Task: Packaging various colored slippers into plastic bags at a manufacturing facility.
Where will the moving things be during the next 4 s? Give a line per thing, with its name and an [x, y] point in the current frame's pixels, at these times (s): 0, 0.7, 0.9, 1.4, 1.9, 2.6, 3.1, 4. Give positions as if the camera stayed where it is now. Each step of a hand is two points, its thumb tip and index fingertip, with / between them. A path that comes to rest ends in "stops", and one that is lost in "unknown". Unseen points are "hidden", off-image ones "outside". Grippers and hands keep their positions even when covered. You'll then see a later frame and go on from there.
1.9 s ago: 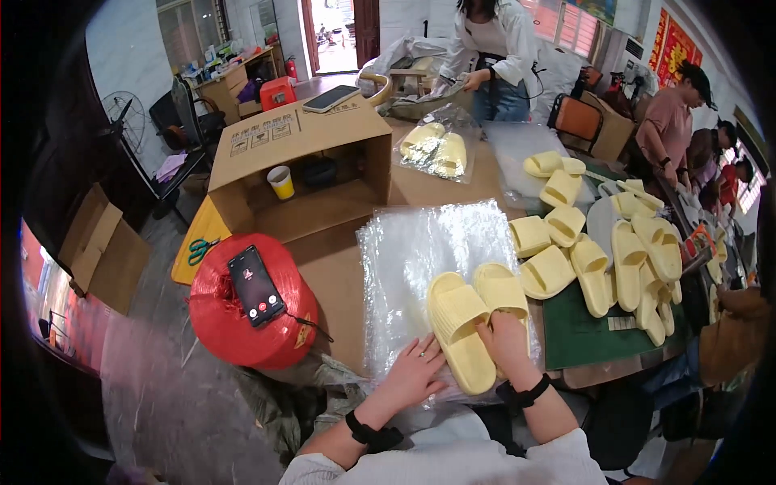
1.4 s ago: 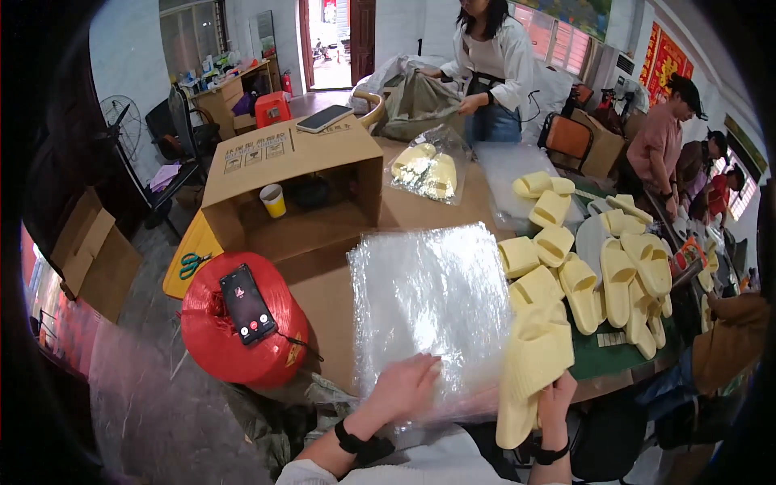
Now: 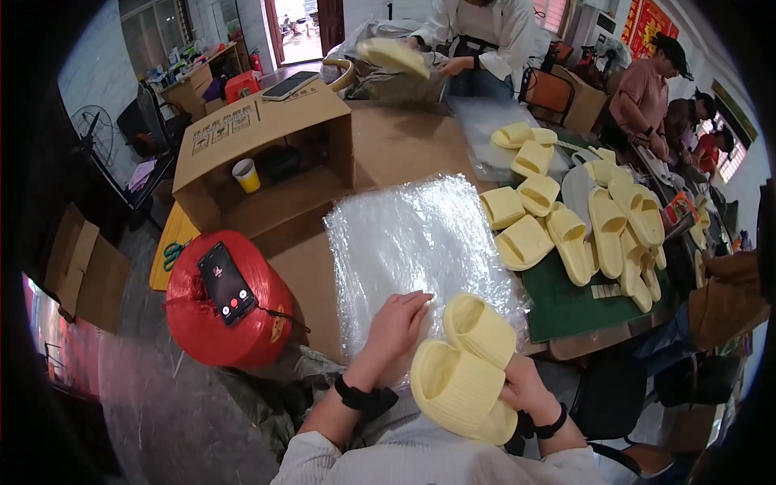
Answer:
pair of yellow slippers: [467, 370] [455, 329] [438, 299] [412, 267] stops
left hand: [425, 310]/[429, 298] [470, 358]/[484, 331] [460, 354]/[478, 326] [392, 346]/[397, 314] [348, 350]/[345, 323] [353, 370]/[360, 347] [359, 336]/[367, 342] [359, 315]/[362, 332]
right hand: [484, 382]/[482, 357] [465, 340]/[470, 337] [443, 310]/[450, 308] [429, 335]/[429, 309] [506, 339]/[494, 320] [506, 317]/[504, 319] [505, 294]/[504, 302] [487, 299]/[494, 300]

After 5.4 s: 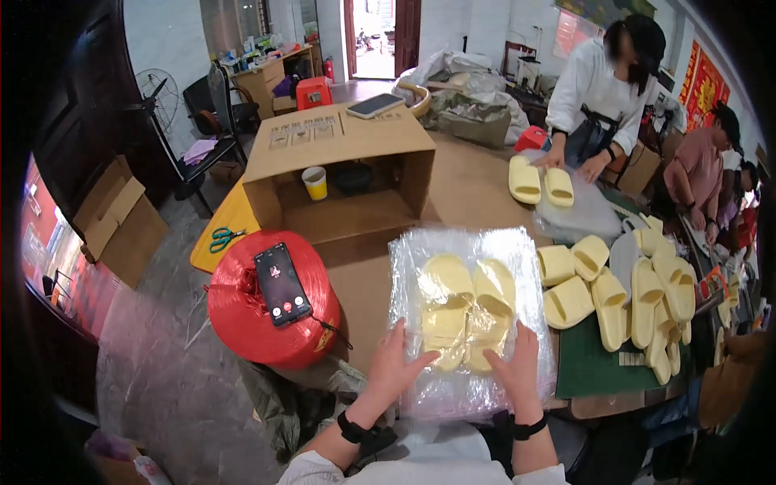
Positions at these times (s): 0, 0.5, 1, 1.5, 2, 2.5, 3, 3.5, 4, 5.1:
pair of yellow slippers: [467, 312] [471, 308] [509, 338] [522, 372] [308, 425] [300, 405] hidden hidden hidden hidden
clear plastic bag: [467, 306] [472, 300] [515, 330] [541, 360] [323, 419] [313, 409] hidden hidden hidden hidden
pair of yellow slippers: [563, 285] [563, 285] [563, 285] [563, 285] [563, 285] [563, 285] [563, 285] [563, 285] [563, 285] [521, 272]
left hand: [434, 354]/[401, 320] [447, 344]/[428, 318] [459, 376]/[464, 343] [464, 405]/[473, 371] [277, 448]/[284, 422] [289, 406]/[294, 400] [301, 383]/[291, 379] [345, 430]/[352, 421] unknown
right hand: [487, 354]/[520, 323] [487, 354]/[517, 324] [518, 376]/[538, 344] [530, 373]/[545, 359] [461, 407]/[461, 387] [492, 372]/[496, 361] [482, 372]/[487, 363] [472, 373]/[478, 364] [567, 331]/[578, 319] [561, 291]/[555, 275]

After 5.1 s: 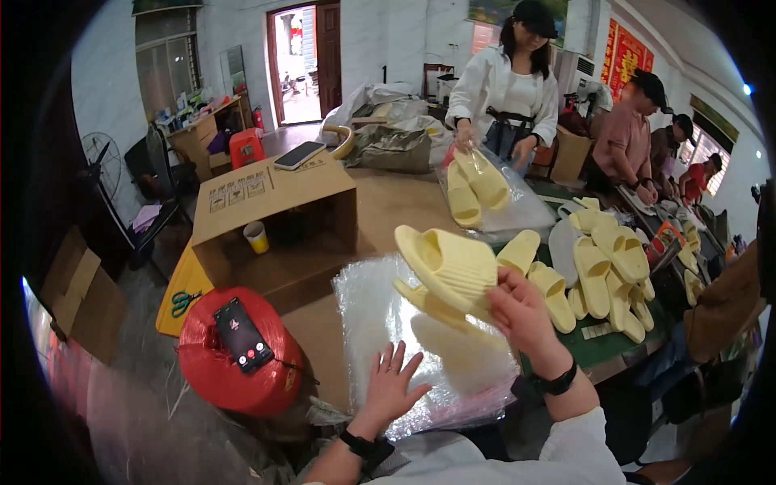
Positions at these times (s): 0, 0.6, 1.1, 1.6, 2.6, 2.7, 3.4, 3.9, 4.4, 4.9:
pair of yellow slippers: [451, 281] [404, 337] [402, 342] [443, 330] [436, 331] [436, 332] [456, 364] stops
left hand: [430, 386]/[419, 354] [429, 389]/[423, 372] [425, 389]/[422, 367] [431, 386]/[419, 356] stops
right hand: [490, 288]/[483, 276] [403, 370]/[401, 359] [402, 347]/[420, 336] [448, 324]/[462, 330] [438, 334]/[450, 325] [439, 332]/[450, 326] [464, 371]/[470, 366] stops

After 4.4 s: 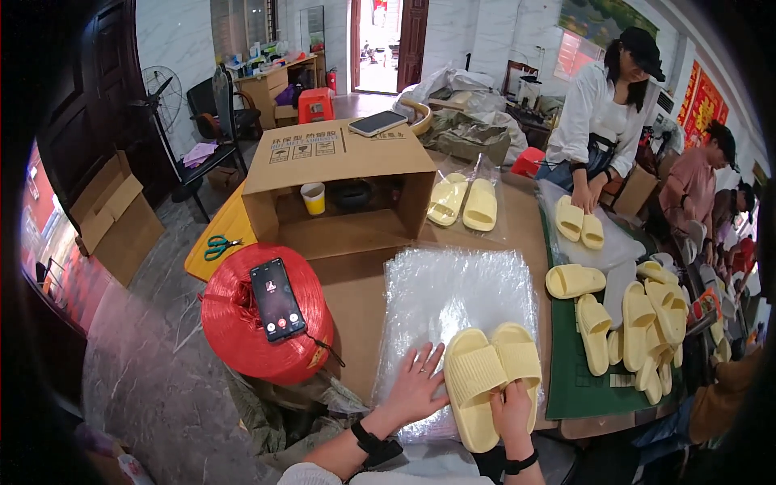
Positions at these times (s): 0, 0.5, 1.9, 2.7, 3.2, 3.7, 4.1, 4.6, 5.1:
pair of yellow slippers: [491, 381] [491, 381] [492, 381] [502, 375] [555, 391] [542, 387] [542, 390] stops
right hand: [492, 389]/[501, 386] [492, 391]/[501, 387] [492, 391]/[502, 388] [507, 393]/[511, 381] [563, 409]/[567, 399] [545, 405]/[554, 394] [541, 410]/[550, 399] stops

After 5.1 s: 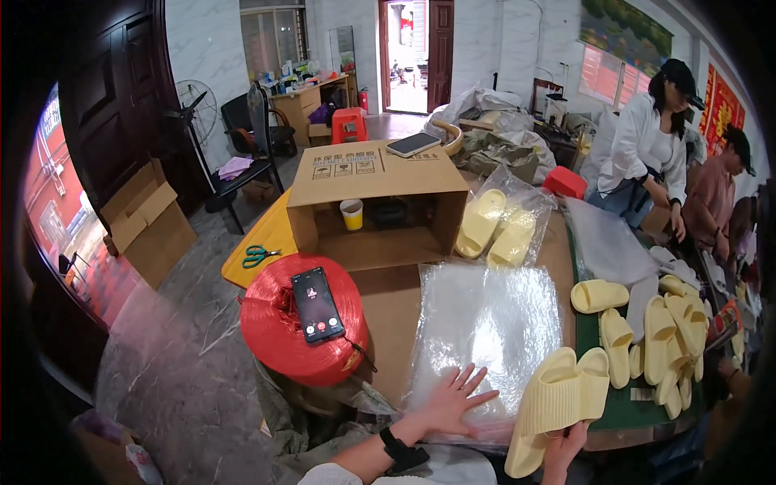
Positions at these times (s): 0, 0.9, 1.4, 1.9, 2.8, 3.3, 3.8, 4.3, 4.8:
pair of yellow slippers: [559, 403] [550, 400] [532, 392] [526, 383] [524, 385] [521, 386] [557, 395] [595, 415] [580, 415]
right hand: [561, 420]/[569, 410] [552, 420]/[565, 405] [532, 412]/[542, 401] [528, 401]/[535, 396] [524, 397]/[532, 397] [521, 397]/[529, 396] [553, 409]/[565, 395] [589, 439]/[597, 424] [578, 432]/[585, 417]

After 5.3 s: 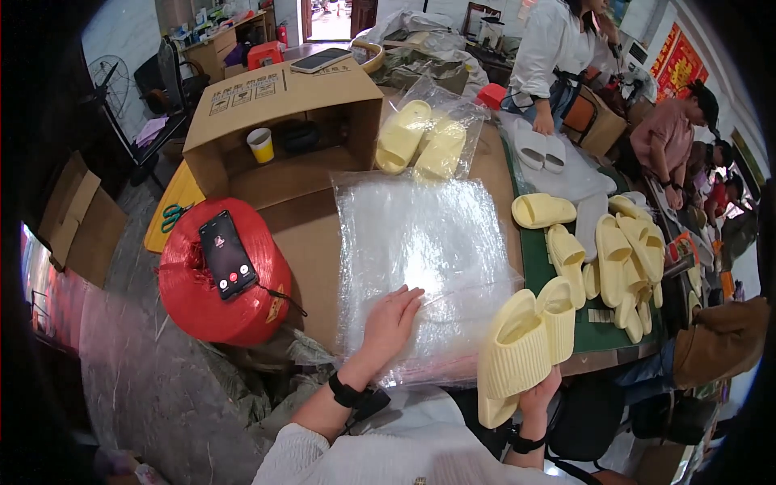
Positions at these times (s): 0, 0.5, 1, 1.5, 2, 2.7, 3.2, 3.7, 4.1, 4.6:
pair of yellow slippers: [526, 344] [517, 343] [503, 345] [489, 346] [493, 342] [465, 361] [474, 351] [448, 303] [435, 270] [425, 263]
clear plastic bag: [423, 269] [420, 268] [421, 269] [420, 270] [418, 273] [422, 275] [417, 277] [410, 285] [395, 290] [403, 283]
left hand: [416, 302]/[420, 292] [413, 301]/[417, 292] [411, 298]/[417, 291] [415, 298]/[416, 291] [427, 335]/[427, 296] [426, 307]/[434, 288] [448, 346]/[466, 321] [464, 379]/[488, 355] [455, 398]/[478, 376] [434, 385]/[459, 367]
right hand: [525, 364]/[533, 346] [519, 362]/[527, 343] [510, 366]/[516, 344] [497, 367]/[504, 346] [497, 358]/[505, 348] [480, 385]/[483, 361] [475, 367]/[481, 355] [456, 327]/[459, 326] [442, 274]/[450, 280] [429, 261]/[435, 264]

